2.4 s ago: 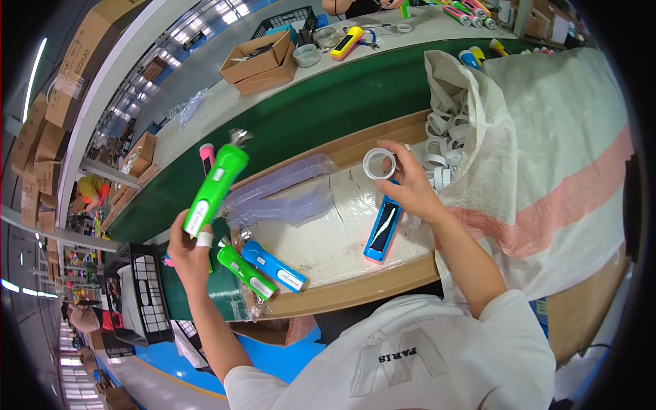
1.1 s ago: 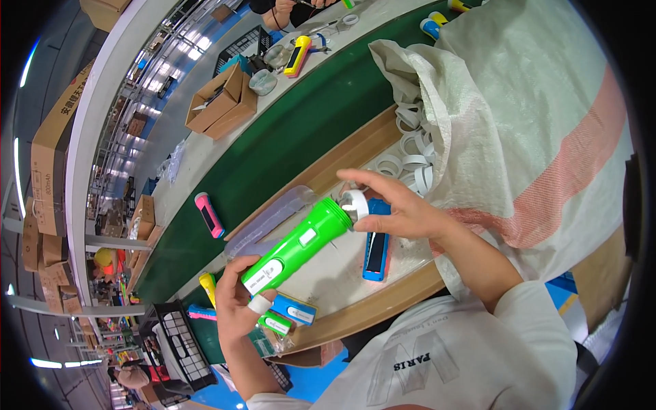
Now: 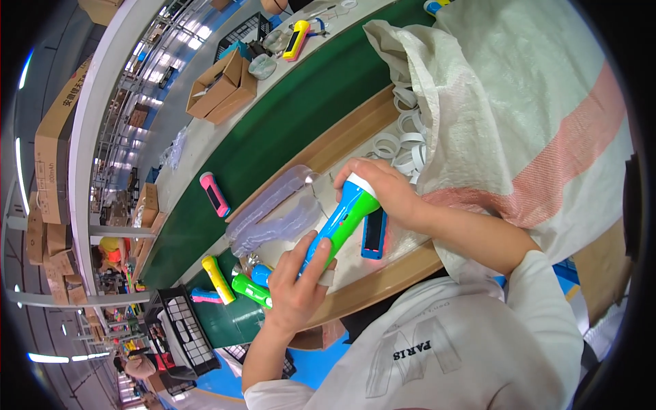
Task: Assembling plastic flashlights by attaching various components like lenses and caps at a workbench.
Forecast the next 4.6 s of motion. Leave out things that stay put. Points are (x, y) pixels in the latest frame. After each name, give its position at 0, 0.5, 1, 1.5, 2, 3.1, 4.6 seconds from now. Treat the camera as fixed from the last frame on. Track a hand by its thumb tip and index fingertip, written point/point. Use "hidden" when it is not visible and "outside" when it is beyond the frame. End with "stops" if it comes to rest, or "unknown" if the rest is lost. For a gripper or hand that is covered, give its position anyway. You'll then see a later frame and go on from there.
green and blue flashlight: (338, 225) (345, 254) (366, 281) (367, 267) (366, 252) (402, 20) (402, 20)
blue and pink flashlight: (374, 232) (374, 232) (374, 232) (374, 232) (374, 232) (374, 232) (320, 217)
white lens ring cap: (363, 186) (342, 209) (357, 232) (367, 229) (362, 205) (394, 12) (394, 12)
left hand: (329, 262)/(326, 239) (383, 278)/(351, 248) (383, 288)/(387, 269) (389, 277)/(376, 263) (355, 262)/(380, 247) (310, 190)/(310, 174) (300, 264)/(313, 213)
right hand: (352, 163)/(340, 186) (352, 203)/(339, 195) (346, 239)/(347, 226) (355, 240)/(364, 222) (371, 191)/(358, 191) (368, 164)/(361, 131) (359, 170)/(351, 123)

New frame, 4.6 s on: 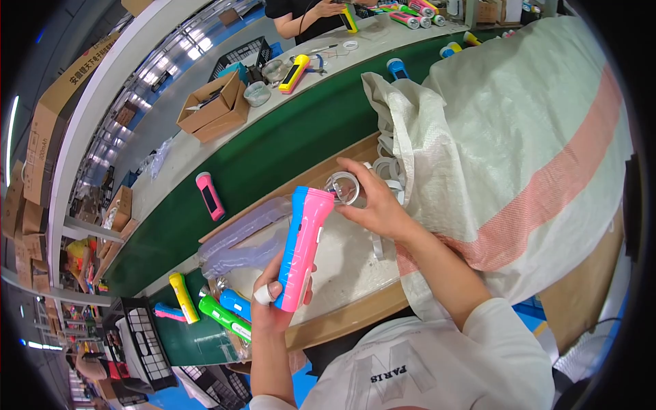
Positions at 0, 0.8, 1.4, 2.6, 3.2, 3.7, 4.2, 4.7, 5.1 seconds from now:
blue and pink flashlight: (301, 248) (289, 262) (317, 288) (338, 289) (334, 296) (331, 292) (342, 305) (361, 321) (365, 315)
white lens ring cap: (343, 188) (336, 231) (356, 247) (367, 253) (360, 268) (332, 248) (343, 263) (368, 276) (374, 269)
left hand: (279, 290)/(292, 244) (265, 296)/(268, 260) (309, 316)/(301, 281) (329, 312)/(326, 284) (324, 312)/(321, 288) (312, 297)/(338, 286) (361, 330)/(356, 302) (354, 358)/(379, 329) (357, 352)/(384, 318)
right hand: (341, 209)/(340, 164) (336, 262)/(319, 206) (356, 243)/(324, 239) (346, 229)/(334, 236) (320, 237)/(312, 253) (344, 243)/(324, 239) (338, 265)/(339, 253) (389, 278)/(374, 270) (392, 272)/(377, 263)

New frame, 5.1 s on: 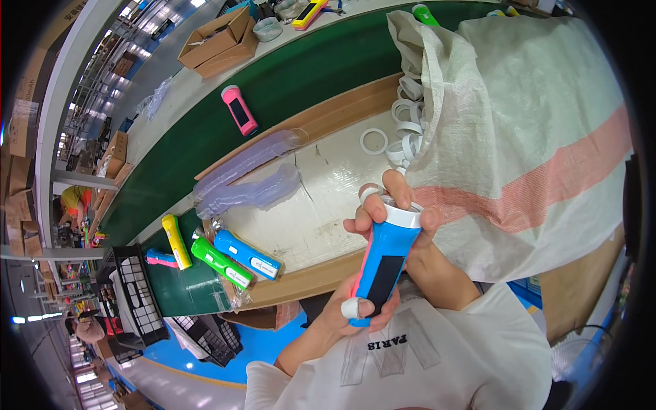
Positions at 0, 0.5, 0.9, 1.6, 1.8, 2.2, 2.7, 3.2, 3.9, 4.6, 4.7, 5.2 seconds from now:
blue and pink flashlight: (383, 264) (373, 227) (384, 263) (383, 270) (372, 251) (357, 233) (361, 262) (363, 245) (335, 245) (344, 238) (346, 243) (320, 169)
white lens ring cap: (399, 212) (386, 191) (393, 210) (395, 221) (381, 216) (365, 198) (365, 219) (374, 219) (328, 248) (334, 200) (337, 196) (327, 123)
left hand: (370, 308)/(398, 271) (380, 255)/(355, 222) (389, 307)/(402, 269) (384, 318)/(404, 274) (380, 279)/(368, 245) (371, 266)/(357, 233) (378, 284)/(378, 256) (374, 266)/(360, 241) (347, 247)/(330, 218) (369, 258)/(364, 234) (369, 263)/(366, 242) (327, 187)/(317, 167)
right hand: (420, 218)/(402, 206) (387, 194)/(382, 178) (413, 206)/(403, 207) (421, 221)/(403, 213) (393, 221)/(397, 206) (390, 186)/(368, 179) (370, 221)/(363, 204) (373, 221)/(380, 206) (344, 273)/(339, 206) (344, 233)/(346, 179) (346, 226)/(344, 179) (365, 162)/(378, 139)

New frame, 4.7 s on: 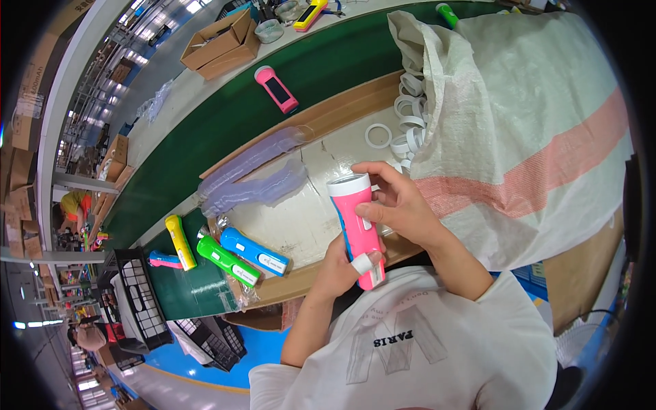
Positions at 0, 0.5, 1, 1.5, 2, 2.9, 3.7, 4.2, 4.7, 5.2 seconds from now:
blue and pink flashlight: (359, 230) (331, 158) (351, 55) stops
pink flashlight with black panel: (276, 89) (276, 89) (276, 89) (276, 89) (285, 81) (278, 145) (231, 106) stops
blue and yellow flashlight: (254, 252) (254, 252) (254, 252) (254, 252) (254, 252) (254, 252) (254, 252) (254, 252) (239, 244) (287, 223)
white lens ring cap: (348, 183) (338, 114) (350, 32) stops
white lens ring cap: (378, 135) (378, 135) (377, 132) (353, 130) (366, 120) (365, 121) (373, 120) (375, 124) (348, 156) (345, 160)
left hand: (379, 252)/(375, 232) (335, 179)/(324, 161) (301, 143)/(303, 126) (327, 126)/(319, 122) (301, 95)/(292, 84) (253, 173)/(253, 157) (344, 121)/(347, 95) (354, 166)/(361, 138) (280, 244)/(252, 229) (303, 250)/(270, 215)
right hand: (357, 214)/(354, 169) (372, 154)/(384, 132) (380, 143)/(381, 140) (369, 114)/(348, 123) (382, 108)/(358, 114) (381, 107)/(360, 124) (392, 104)/(375, 126) (392, 106)/(378, 130) (363, 129)/(345, 154) (359, 135)/(339, 155)

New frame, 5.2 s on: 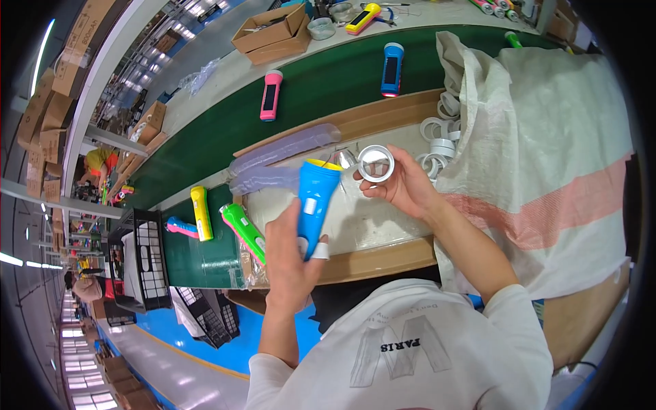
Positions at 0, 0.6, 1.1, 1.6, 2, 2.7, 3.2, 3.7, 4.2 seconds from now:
blue and yellow flashlight: (315, 206) (356, 219) (347, 199) (369, 213) (398, 210) (396, 253) (396, 237) (396, 242) (408, 262)
white lens ring cap: (375, 164) (377, 160) (375, 165) (399, 186) (422, 182) (410, 201) (412, 203) (411, 192) (424, 211)
left hand: (320, 241)/(296, 202) (339, 254)/(345, 209) (335, 241)/(337, 194) (357, 254)/(362, 201) (379, 241)/(395, 204) (394, 274)/(415, 252) (404, 262)/(393, 226) (394, 258)/(405, 241) (411, 299)/(421, 268)
right hand: (391, 143)/(370, 158) (392, 143)/(367, 141) (388, 148)/(363, 147) (408, 199)/(389, 163) (417, 174)/(398, 174) (414, 199)/(410, 189) (412, 206)/(408, 182) (422, 203)/(405, 172) (433, 216)/(425, 203)

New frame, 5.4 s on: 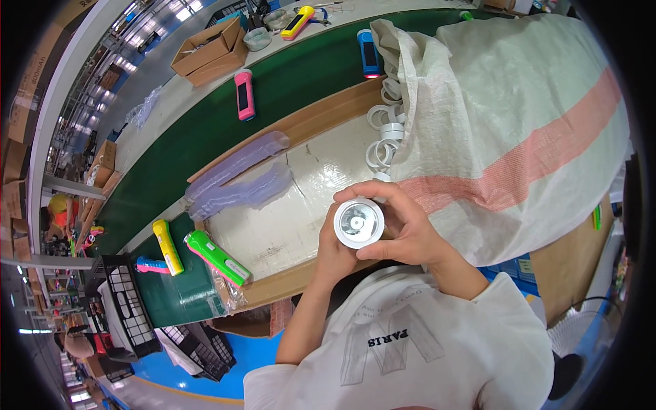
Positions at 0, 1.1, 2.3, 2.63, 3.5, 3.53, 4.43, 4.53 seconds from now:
blue and yellow flashlight: (357, 230) (355, 226) (403, 222) (373, 189) (395, 186) (391, 184) (392, 174) (392, 174)
white lens ring cap: (359, 222) (357, 220) (411, 235) (358, 176) (395, 169) (388, 165) (392, 151) (390, 152)
left hand: (370, 230)/(361, 205) (368, 227)/(358, 203) (415, 217)/(412, 193) (398, 198)/(384, 179) (411, 198)/(407, 184) (409, 196)/(405, 180) (406, 189)/(400, 171) (405, 189)/(399, 171)
right hand: (360, 261)/(352, 189) (355, 255)/(352, 193) (380, 240)/(380, 227) (375, 237)/(383, 231) (374, 229)/(379, 227) (374, 228)/(379, 226) (370, 233)/(380, 233) (370, 233)/(380, 233)

